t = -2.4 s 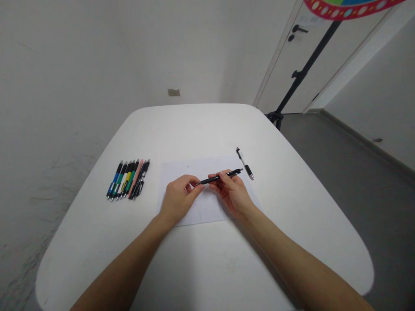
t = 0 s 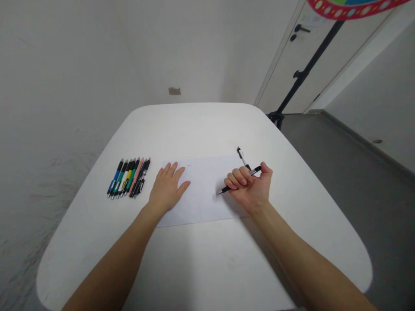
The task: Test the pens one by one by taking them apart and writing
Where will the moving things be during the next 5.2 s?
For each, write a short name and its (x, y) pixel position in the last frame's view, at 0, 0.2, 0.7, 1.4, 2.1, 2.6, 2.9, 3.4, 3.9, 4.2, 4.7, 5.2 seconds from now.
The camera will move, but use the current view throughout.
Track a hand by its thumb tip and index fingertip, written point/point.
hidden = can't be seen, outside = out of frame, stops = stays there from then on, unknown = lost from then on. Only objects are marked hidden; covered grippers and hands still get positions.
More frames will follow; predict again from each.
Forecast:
black click pen: (241, 180) (241, 179) (228, 166) (207, 155) (205, 155) (205, 155) (205, 154) (205, 154) (205, 155) (204, 154) (230, 151) (227, 154)
right hand: (267, 153)/(253, 182) (240, 159)/(242, 178) (208, 167)/(216, 166) (190, 157)/(198, 161) (191, 159)/(197, 161) (191, 159)/(197, 161) (191, 159)/(197, 161) (192, 159)/(197, 162) (191, 159)/(196, 162) (193, 160)/(197, 161) (213, 145)/(220, 153) (211, 150)/(213, 147)

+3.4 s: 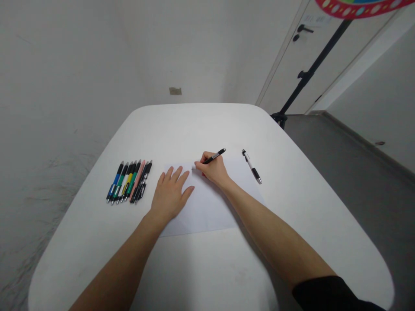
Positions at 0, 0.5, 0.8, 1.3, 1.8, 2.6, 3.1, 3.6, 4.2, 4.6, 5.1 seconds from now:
black click pen: (211, 158) (210, 159) (210, 158) (239, 155) (238, 160) (247, 177) (256, 183) (250, 180) (270, 160) (261, 166) (259, 168)
right hand: (197, 164)/(202, 166) (196, 164)/(202, 166) (198, 164)/(203, 166) (219, 149)/(227, 157) (218, 154)/(220, 151) (247, 159)/(245, 161) (274, 156)/(265, 183) (250, 164)/(239, 160) (258, 155)/(265, 153) (257, 160)/(254, 160) (257, 161)/(252, 161)

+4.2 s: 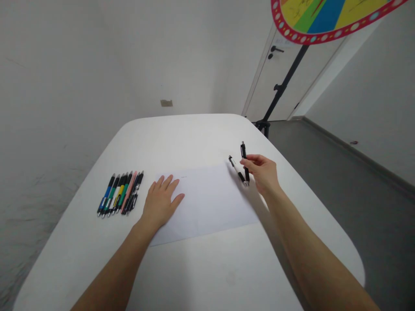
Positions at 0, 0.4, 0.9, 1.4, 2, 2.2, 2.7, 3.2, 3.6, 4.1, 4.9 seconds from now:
black click pen: (245, 164) (242, 170) (240, 172) stops
black pen with clear middle: (136, 194) (136, 194) (136, 194) (136, 194) (136, 194) (135, 192) (162, 189) (187, 197) (210, 193) stops
left hand: (181, 194)/(178, 181) (181, 194)/(178, 181) (180, 194)/(177, 181) (178, 193)/(176, 180) (144, 186)/(136, 187) (142, 190)/(135, 194) (164, 187)/(163, 193) (180, 194)/(179, 189) (184, 201)/(180, 197) (187, 204)/(186, 203) (187, 203)/(188, 210)
right hand: (239, 160)/(246, 158) (240, 165)/(238, 165) (241, 166)/(237, 166) (241, 167)/(238, 167) (240, 168)/(238, 168) (234, 171)/(232, 172) (212, 185)/(210, 188) (197, 203)/(192, 198) (208, 192)/(209, 189) (202, 197)/(204, 196) (202, 195)/(205, 196)

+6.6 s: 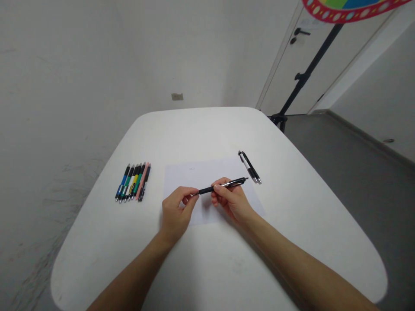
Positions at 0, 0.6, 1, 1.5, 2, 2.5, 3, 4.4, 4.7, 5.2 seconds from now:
black pen with clear middle: (221, 186) (224, 184) (226, 187) (230, 185) stops
small metal pen nose cone: hidden (195, 191) (198, 194) (191, 189) (177, 185) (178, 186) (179, 187) hidden hidden hidden
left hand: (196, 195)/(198, 193) (195, 194)/(196, 191) (198, 195)/(201, 193) (190, 191)/(190, 188) (178, 186)/(179, 184) (179, 188)/(183, 190) (180, 188)/(183, 184) (184, 188)/(184, 189) (187, 190)/(186, 194) (188, 191)/(185, 195)

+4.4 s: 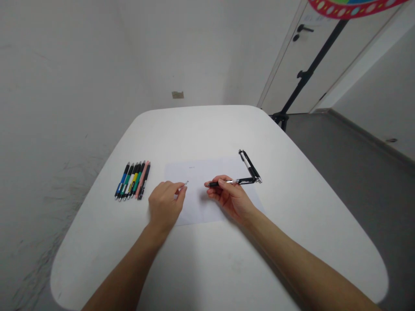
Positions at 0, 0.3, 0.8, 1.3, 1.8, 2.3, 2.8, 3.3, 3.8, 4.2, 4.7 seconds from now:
small pen spring: (187, 182) (188, 187) (187, 187) (191, 187) (198, 187) (192, 186) (186, 184) (185, 186) stops
left hand: (184, 186)/(184, 188) (187, 189)/(185, 192) (188, 189)/(185, 193) (189, 189)/(186, 189) (195, 191)/(198, 184) (195, 190)/(200, 190) (186, 187)/(191, 177) (184, 188)/(190, 178) (185, 189)/(189, 179) (186, 187)/(192, 185) (182, 189)/(189, 182)

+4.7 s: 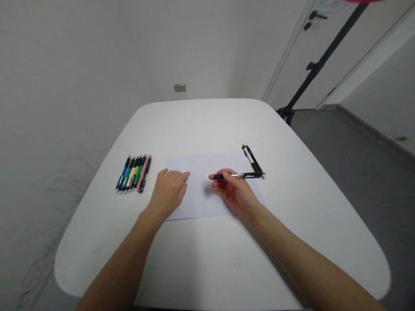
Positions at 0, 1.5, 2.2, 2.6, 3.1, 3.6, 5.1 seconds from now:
black pen with clear middle: (236, 176) (231, 180) (241, 176) (242, 176) (239, 175) (239, 176) (228, 182)
thin ink refill: hidden (201, 183) (195, 175) (187, 172) (192, 175) (190, 177) (200, 173)
left hand: (184, 183)/(190, 176) (196, 183)/(197, 187) (176, 174)/(177, 177) (173, 174)/(175, 176) (197, 193)/(197, 197) (196, 195)/(194, 201) (201, 193)/(205, 195)
right hand: (222, 172)/(220, 174) (211, 185)/(214, 180) (221, 176)/(222, 174) (221, 176)/(223, 174) (219, 175)/(222, 173) (219, 175)/(221, 174) (207, 191)/(208, 186)

